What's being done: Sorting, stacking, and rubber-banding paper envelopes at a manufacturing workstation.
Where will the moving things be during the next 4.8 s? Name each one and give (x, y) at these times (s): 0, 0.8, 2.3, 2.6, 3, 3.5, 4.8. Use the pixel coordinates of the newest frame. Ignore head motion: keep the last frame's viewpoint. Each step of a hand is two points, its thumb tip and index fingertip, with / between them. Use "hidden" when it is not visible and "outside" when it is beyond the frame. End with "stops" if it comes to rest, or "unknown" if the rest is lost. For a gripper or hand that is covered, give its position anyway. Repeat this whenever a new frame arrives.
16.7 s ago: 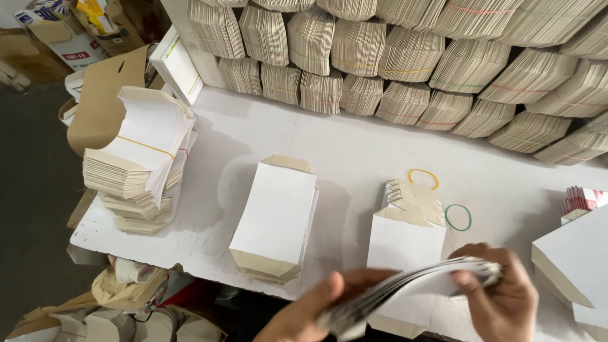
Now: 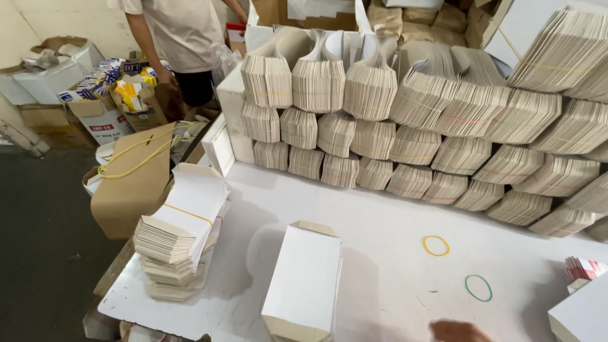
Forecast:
thick stack of white envelopes: (303, 280) (303, 280) (303, 280) (303, 280) (303, 280) (303, 280) (308, 303)
small stack of white envelopes: hidden hidden (433, 336) outside (454, 340) outside hidden

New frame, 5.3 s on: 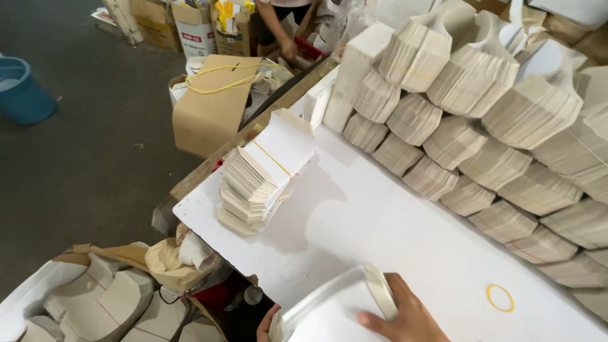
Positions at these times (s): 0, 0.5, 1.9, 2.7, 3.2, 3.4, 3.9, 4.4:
thick stack of white envelopes: (334, 312) (446, 315) (401, 316) (405, 308) (396, 304) (396, 310) (381, 329) (394, 331)
right hand: (360, 314)/(378, 282) (434, 311)/(458, 296) outside/(457, 286) (466, 300)/(440, 267) (452, 308)/(423, 290) (461, 299)/(433, 306) (452, 337)/(445, 322) (469, 334)/(443, 302)

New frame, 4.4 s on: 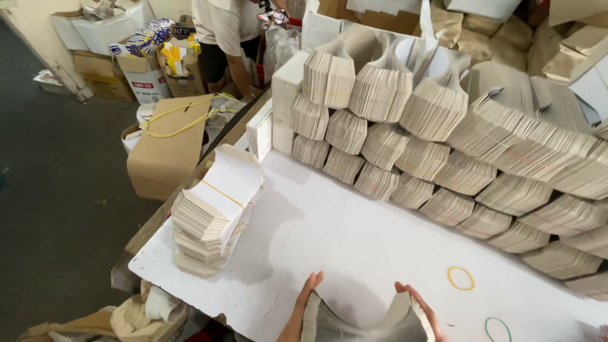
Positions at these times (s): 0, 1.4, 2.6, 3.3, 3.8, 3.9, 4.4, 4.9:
thick stack of white envelopes: (363, 325) (372, 311) (360, 298) (353, 307) (342, 302) (343, 300) (363, 312) (356, 303)
left hand: (325, 315)/(313, 272) (348, 333)/(320, 270) (340, 326)/(307, 263) (332, 328)/(303, 262) (322, 327)/(285, 261) (322, 328)/(286, 259) (333, 313)/(316, 295) (333, 322)/(302, 268)
right hand: (430, 310)/(407, 286) (469, 328)/(415, 276) unknown

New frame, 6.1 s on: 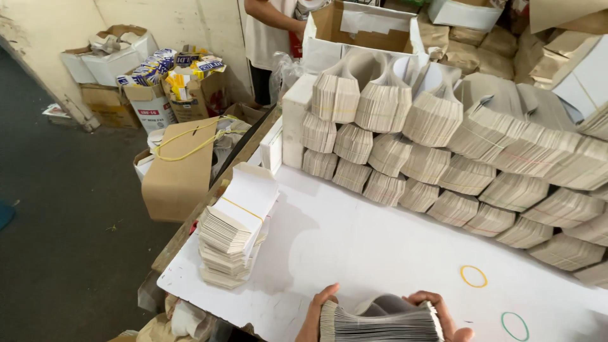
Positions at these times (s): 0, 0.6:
thick stack of white envelopes: (380, 323) outside
left hand: (343, 317)/(332, 286) outside/(373, 287)
right hand: (475, 330)/(414, 298) outside/(451, 311)

